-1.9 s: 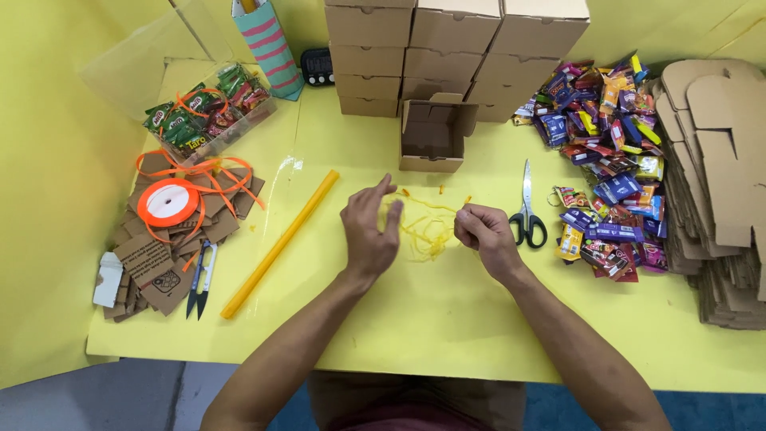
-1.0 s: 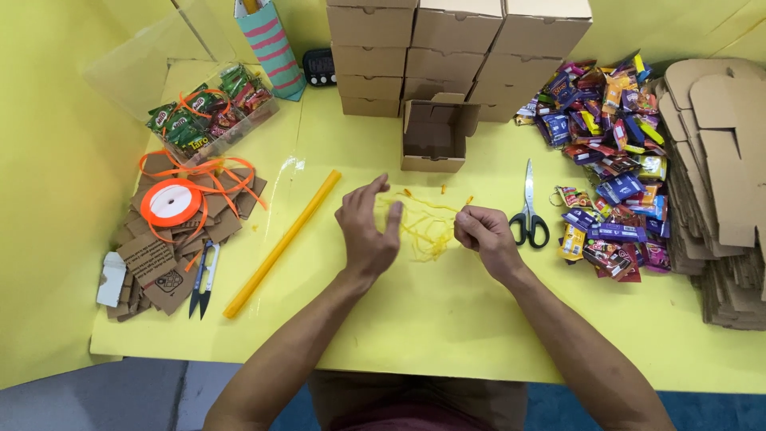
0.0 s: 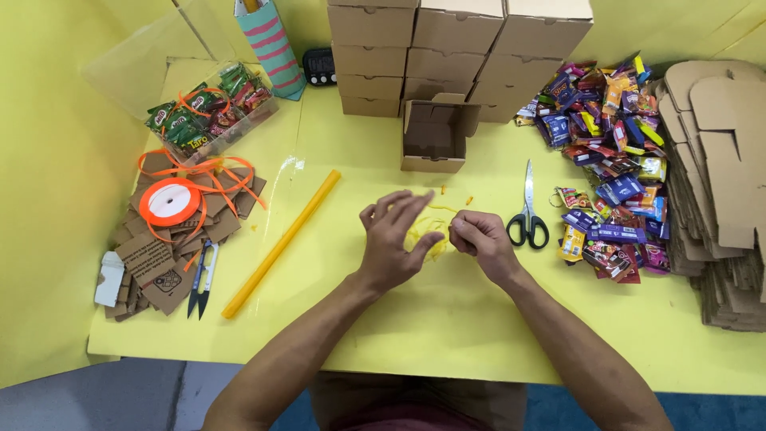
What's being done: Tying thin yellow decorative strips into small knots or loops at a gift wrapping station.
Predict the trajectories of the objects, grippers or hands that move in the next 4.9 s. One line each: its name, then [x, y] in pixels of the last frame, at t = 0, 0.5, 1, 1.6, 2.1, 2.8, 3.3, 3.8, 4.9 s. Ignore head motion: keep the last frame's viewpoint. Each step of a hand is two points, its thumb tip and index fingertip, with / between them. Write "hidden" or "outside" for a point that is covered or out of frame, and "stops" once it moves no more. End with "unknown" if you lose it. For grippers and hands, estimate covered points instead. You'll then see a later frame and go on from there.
small rolled yellow strip: [469, 200] [469, 200] [469, 200] [469, 200] hidden hidden [439, 218] [436, 230] [438, 222]
left hand: [444, 234]/[432, 194] [397, 200]/[398, 200] [392, 204]/[391, 192] [413, 235]/[422, 227] [404, 229]/[424, 231] [442, 255]/[453, 224] [436, 229]/[439, 209] [436, 228]/[442, 220] [433, 226]/[433, 231]
right hand: [454, 220]/[458, 243] [453, 225]/[452, 241] [484, 203]/[478, 195] [457, 238]/[449, 211] [472, 228]/[452, 205] [472, 206]/[471, 203] [447, 223]/[441, 223] stops

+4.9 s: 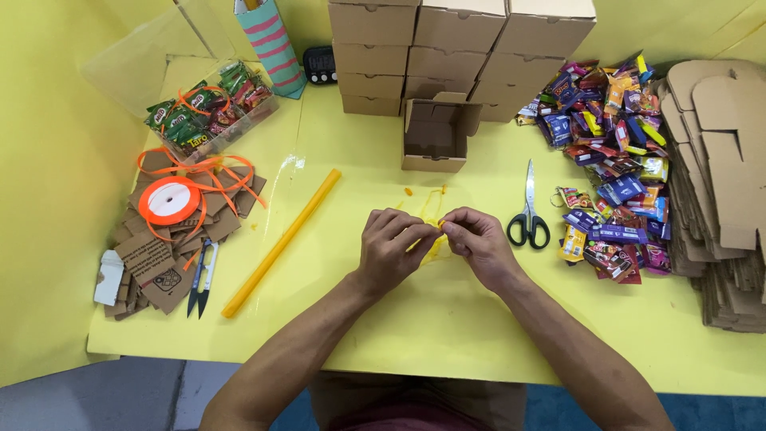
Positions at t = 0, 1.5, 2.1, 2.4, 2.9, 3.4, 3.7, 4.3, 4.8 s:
left hand: [435, 227]/[435, 233] [422, 221]/[420, 224] [435, 237]/[433, 205] [440, 241]/[434, 241] [415, 217]/[414, 226] [433, 233]/[430, 239] [399, 206]/[400, 217] [444, 244]/[433, 248] [446, 248]/[442, 238]
right hand: [446, 226]/[444, 226] [443, 231]/[449, 255] [450, 235]/[447, 249] [443, 237]/[447, 255] [454, 246]/[450, 257] [446, 231]/[454, 250] [484, 202]/[494, 224] [444, 231]/[450, 252] [443, 230]/[451, 253]

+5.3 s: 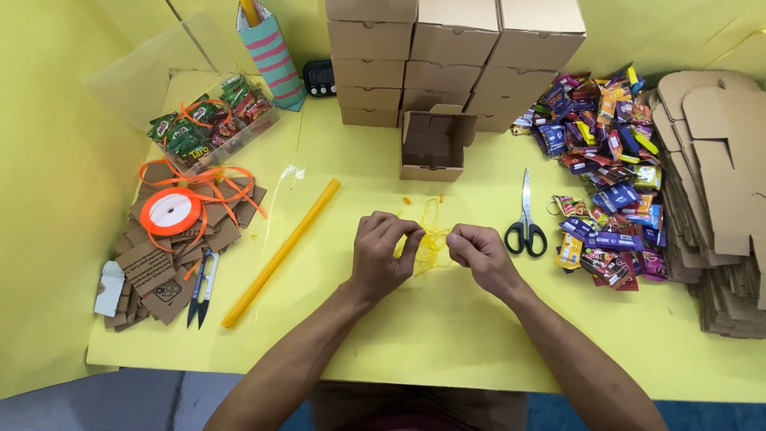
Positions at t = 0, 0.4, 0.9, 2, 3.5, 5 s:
bunch of thin yellow strips: [429, 245] [431, 243] [425, 243] [428, 245] [428, 247] [439, 257]
left hand: [421, 231]/[420, 233] [435, 248]/[432, 248] [388, 213]/[391, 220] [427, 240]/[423, 207] [424, 232]/[421, 206] [448, 245]/[446, 231]
right hand: [449, 233]/[456, 259] [441, 245]/[449, 265] [510, 205]/[508, 223] [456, 225]/[457, 249] [446, 228]/[443, 250] [445, 240]/[445, 259]

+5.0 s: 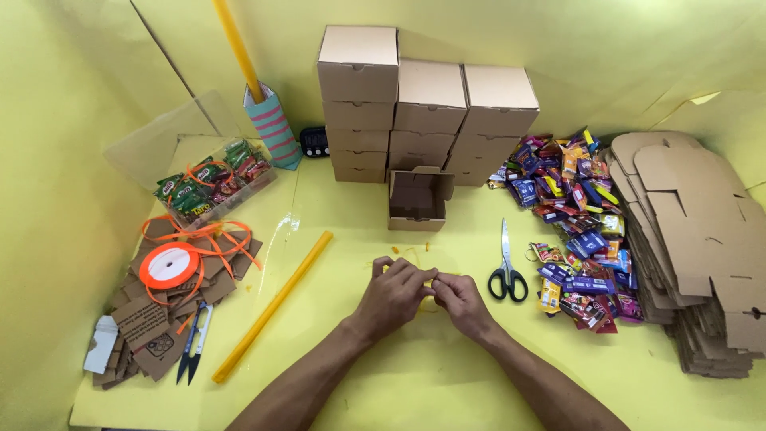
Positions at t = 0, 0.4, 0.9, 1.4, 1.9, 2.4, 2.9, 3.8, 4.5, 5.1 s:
left hand: [436, 289]/[433, 275] [407, 263]/[407, 268] [431, 284]/[423, 284] [408, 268]/[407, 241] [430, 287]/[420, 288] [416, 286]/[423, 253] [423, 275]/[418, 281] [427, 284]/[424, 287] [422, 276]/[416, 281] [404, 261]/[398, 245]
right hand: [434, 283]/[434, 302] [437, 276]/[441, 298] [433, 280]/[437, 301] [439, 275]/[445, 296] [433, 282]/[437, 303] [442, 275]/[445, 298] [436, 282]/[441, 305] [435, 281]/[441, 303] [434, 276]/[445, 301] [453, 267]/[449, 289]

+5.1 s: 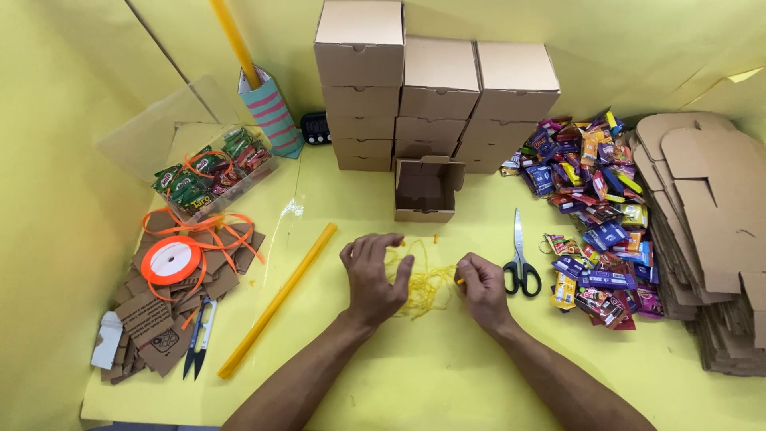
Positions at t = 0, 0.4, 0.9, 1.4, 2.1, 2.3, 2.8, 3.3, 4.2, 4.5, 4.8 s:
left hand: [409, 256]/[403, 240] [436, 281]/[432, 281] [405, 251]/[406, 252] [434, 275]/[429, 279] [434, 281]/[434, 250] [440, 282]/[436, 279] [411, 255]/[412, 256] [435, 278]/[432, 282] [429, 272]/[426, 279] [399, 254]/[402, 263] [433, 270]/[419, 235]
right hand: [461, 261]/[457, 285] [441, 273]/[443, 294] [443, 272]/[445, 298] [440, 278]/[445, 298] [441, 277]/[447, 298] [443, 275]/[446, 297] [444, 277]/[449, 298] [442, 276]/[448, 298] [441, 279]/[450, 300] [446, 278]/[453, 298] [445, 275]/[452, 297]

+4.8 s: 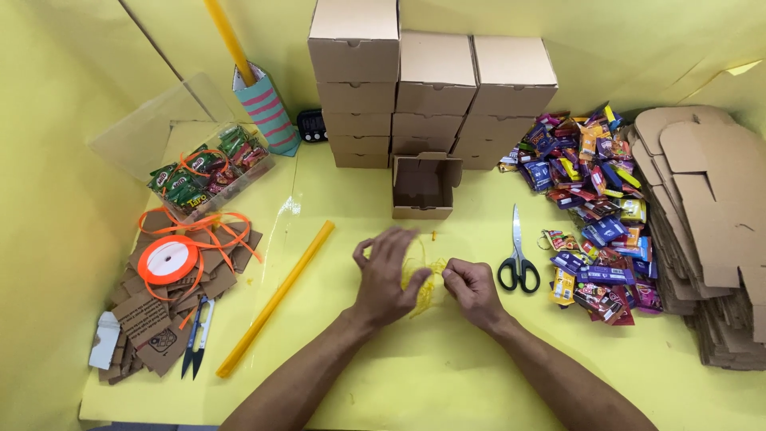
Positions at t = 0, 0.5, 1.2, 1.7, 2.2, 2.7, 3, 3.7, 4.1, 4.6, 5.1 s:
left hand: [431, 268]/[417, 232] [424, 264]/[422, 270] [436, 276]/[436, 275] [421, 263]/[422, 266] [434, 271]/[433, 275] [421, 267]/[418, 236] [433, 274]/[430, 274] [429, 266]/[428, 269] [418, 255]/[415, 258] [386, 239]/[391, 237] [435, 274]/[432, 275]
right hand: [444, 272]/[451, 295] [441, 274]/[447, 295] [441, 274]/[450, 297] [445, 270]/[453, 293] [434, 269]/[445, 292] [451, 254]/[454, 285] [436, 268]/[445, 292] [436, 269]/[442, 292] [435, 272]/[445, 295] [453, 254]/[448, 274] [436, 273]/[442, 291]

